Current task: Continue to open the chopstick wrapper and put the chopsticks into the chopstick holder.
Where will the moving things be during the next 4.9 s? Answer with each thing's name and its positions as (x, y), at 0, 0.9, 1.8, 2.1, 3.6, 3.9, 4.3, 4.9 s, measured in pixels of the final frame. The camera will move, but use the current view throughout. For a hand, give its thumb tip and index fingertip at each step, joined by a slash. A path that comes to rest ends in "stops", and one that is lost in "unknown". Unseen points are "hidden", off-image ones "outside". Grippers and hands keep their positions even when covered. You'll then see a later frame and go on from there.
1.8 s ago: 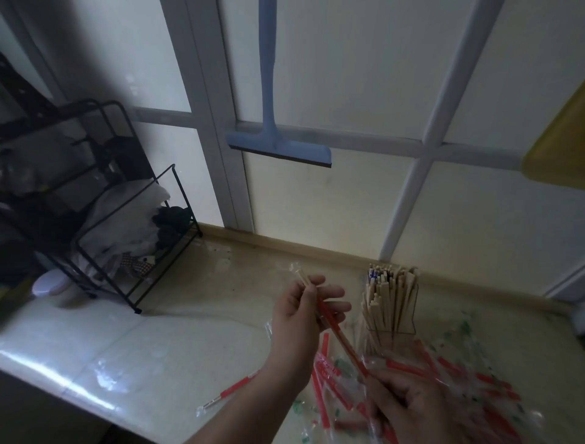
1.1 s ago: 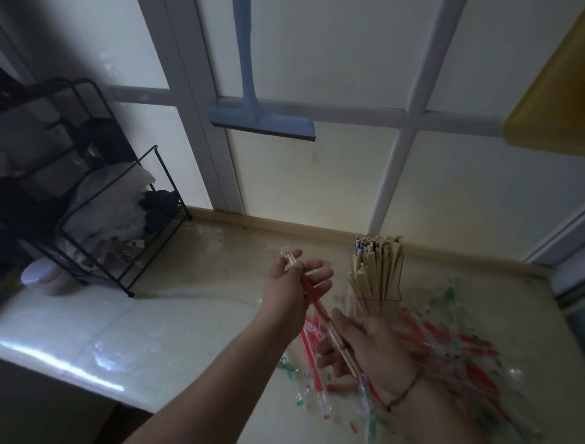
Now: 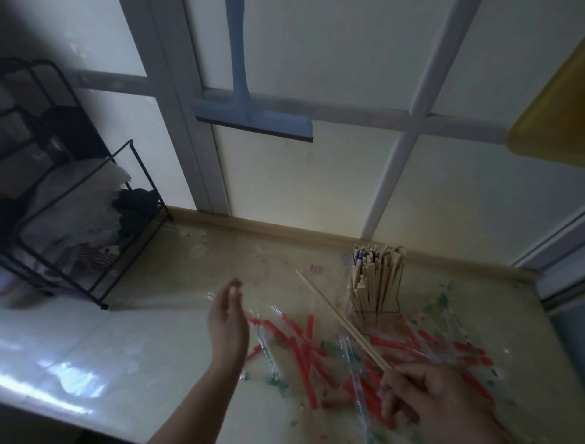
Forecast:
clear holder full of chopsticks: (376, 287) (376, 287) (376, 287) (375, 287) (372, 232) stops
pair of wooden chopsticks: (346, 322) (450, 292) (389, 281) hidden hidden hidden hidden hidden
left hand: (236, 285)/(236, 279) (427, 322)/(419, 323) (375, 305)/(360, 310) (366, 299)/(358, 296) (356, 253)/(353, 251) (350, 252)/(348, 249) (340, 285)/(335, 267) (278, 361)/(249, 334)
right hand: (375, 375)/(378, 397) (469, 269)/(460, 270) (388, 293)/(385, 279) (389, 300)/(394, 307) (378, 257)/(378, 239) (375, 257)/(378, 244) (407, 273)/(409, 263) (464, 267)/(469, 253)

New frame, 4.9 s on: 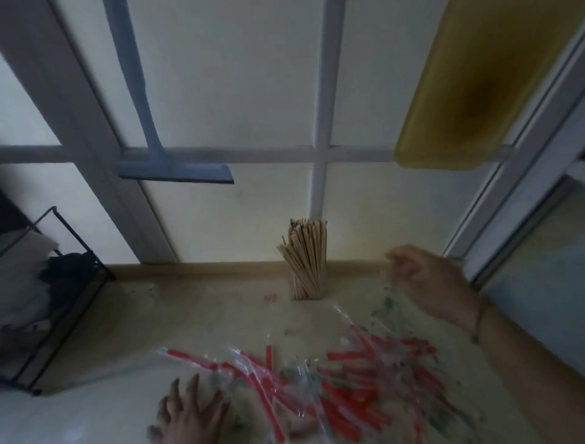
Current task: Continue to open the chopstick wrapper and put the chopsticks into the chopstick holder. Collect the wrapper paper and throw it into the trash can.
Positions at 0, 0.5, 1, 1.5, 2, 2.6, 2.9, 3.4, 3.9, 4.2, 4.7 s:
bunch of red and clear wrappers: (347, 389) (339, 402) (339, 397) (330, 375) (332, 373) (303, 341) (301, 314) (283, 301) (275, 267) (287, 272) (339, 222)
left hand: (238, 405)/(207, 384) (298, 396)/(259, 363) (310, 391)/(256, 380) (302, 391)/(275, 398) (297, 412)/(304, 410) outside (283, 409)/(282, 391) (302, 394)/(308, 397) (292, 353)/(285, 345) (286, 375)/(281, 365) (219, 406)/(219, 410)
right hand: (373, 273)/(379, 260) (353, 385)/(374, 331) outside/(347, 408) (328, 402)/(339, 330) (309, 398)/(319, 339) (312, 354)/(313, 347) (304, 330)/(303, 319) (280, 314)/(283, 305) (255, 275)/(258, 265) (264, 281)/(267, 277) (312, 226)/(315, 229)

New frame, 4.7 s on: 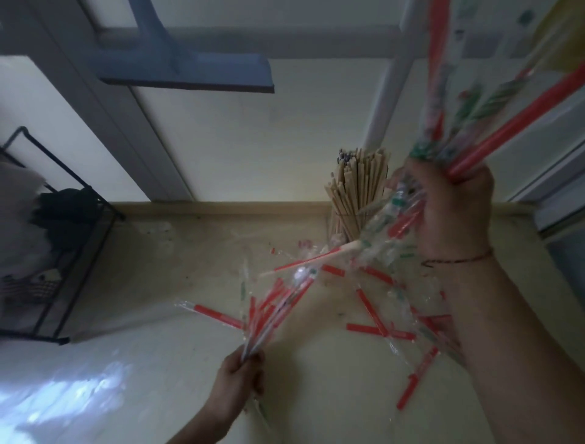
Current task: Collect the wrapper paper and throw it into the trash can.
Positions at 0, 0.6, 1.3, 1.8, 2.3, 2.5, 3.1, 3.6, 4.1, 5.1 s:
pair of wooden chopsticks: (311, 259) (234, 246) (234, 246) (234, 246) (240, 241) (250, 239) (318, 295) (373, 310) (361, 333) (365, 304)
red and clear chopstick wrapper: (306, 261) (234, 246) (234, 246) (234, 246) (240, 241) (249, 239) (315, 294) (371, 308) (358, 330) (266, 278)
bunch of red and clear wrappers: (443, 156) (325, 334) (298, 337) (328, 316) (318, 324) (308, 329) (333, 351) stops
left hand: (261, 363)/(262, 366) (317, 372)/(319, 379) (312, 372)/(318, 399) (302, 328)/(298, 330) (214, 241)/(211, 249) (236, 242)/(231, 229) (294, 287)/(295, 287) (317, 261)/(270, 224) (308, 277)/(326, 272) (206, 258)/(223, 250)
right hand: (405, 161)/(405, 165) (310, 315)/(307, 330) (269, 364)/(283, 332) (313, 334)/(311, 325) (328, 337)/(320, 307) (309, 374)/(318, 299) (343, 309)/(345, 280) (417, 358)/(402, 366) (402, 371)/(383, 377) (412, 321)/(402, 317)

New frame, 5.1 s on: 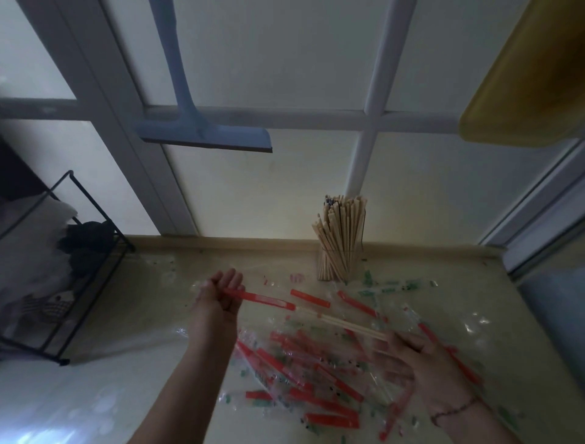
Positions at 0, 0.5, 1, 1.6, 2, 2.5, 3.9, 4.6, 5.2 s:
pair of wooden chopsticks: (343, 324) (379, 214) (348, 225) hidden hidden hidden hidden hidden hidden
red and clear chopstick wrapper: (259, 298) (261, 329) hidden hidden hidden hidden hidden hidden hidden
bunch of red and clear wrappers: (315, 375) (315, 375) (315, 375) (325, 371) (311, 380) (297, 395) (372, 365) (406, 351) (439, 369)
left hand: (208, 281)/(224, 275) (230, 311)/(235, 305) (255, 333)/(241, 338) (316, 421)/(354, 342) (308, 442)/(343, 349) (308, 426)/(313, 404) (354, 310)/(390, 338) (343, 318)/(338, 313) outside
right hand: (384, 341)/(376, 338) (404, 194)/(402, 197) (344, 227)/(351, 227) (420, 402)/(422, 323) (440, 372)/(447, 343) (472, 363)/(463, 353) (354, 355)/(348, 342) (382, 341)/(379, 343) (414, 360)/(420, 364)

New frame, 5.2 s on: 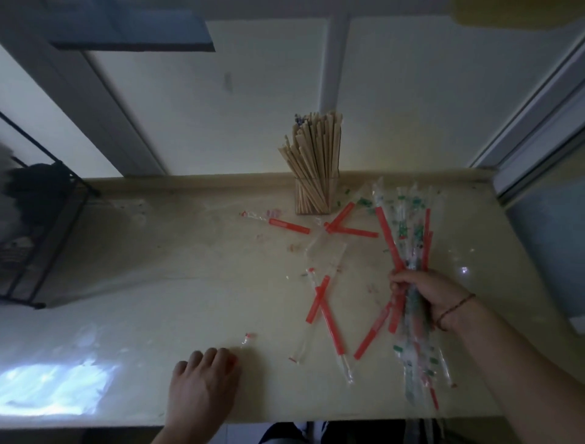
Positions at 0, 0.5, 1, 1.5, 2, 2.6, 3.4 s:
bunch of red and clear wrappers: (411, 288) (357, 304) (370, 296) (452, 283) (437, 286) (482, 321) outside
left hand: (237, 375)/(230, 372) (317, 293)/(331, 296) (336, 282)/(346, 281) (391, 303)/(379, 309) (381, 306)/(387, 312) (442, 332)/(459, 324) outside
right hand: (388, 282)/(393, 285) (336, 292)/(344, 292) (353, 291)/(354, 292) (435, 295)/(448, 291) (427, 290)/(434, 288) (444, 334)/(444, 316) outside

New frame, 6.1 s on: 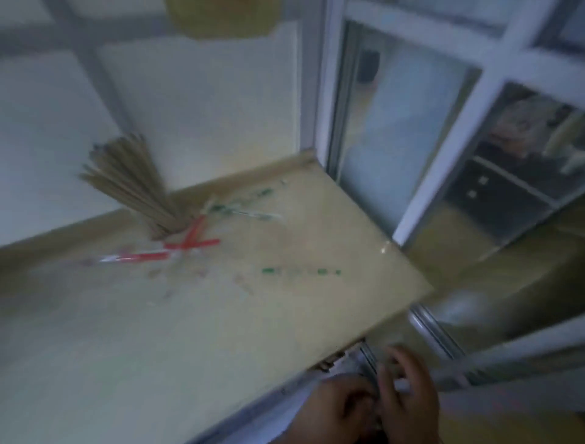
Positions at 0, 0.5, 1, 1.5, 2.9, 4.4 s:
few red and clear wrappers: (181, 245) (181, 245) (180, 244) (176, 252) (187, 266) (396, 361)
few green-printed clear wrappers: (242, 206) (242, 206) (242, 206) (234, 214) (230, 230) (415, 342)
left hand: (367, 397)/(373, 396) (195, 294)/(188, 272) (186, 259)/(176, 232) (163, 256)/(164, 265) (190, 258)/(193, 255) (409, 415)/(412, 409)
right hand: (381, 362)/(376, 350) (307, 295)/(299, 272) (249, 205)/(250, 203) (241, 213)/(240, 213) (222, 248)/(239, 249) (372, 356)/(376, 365)

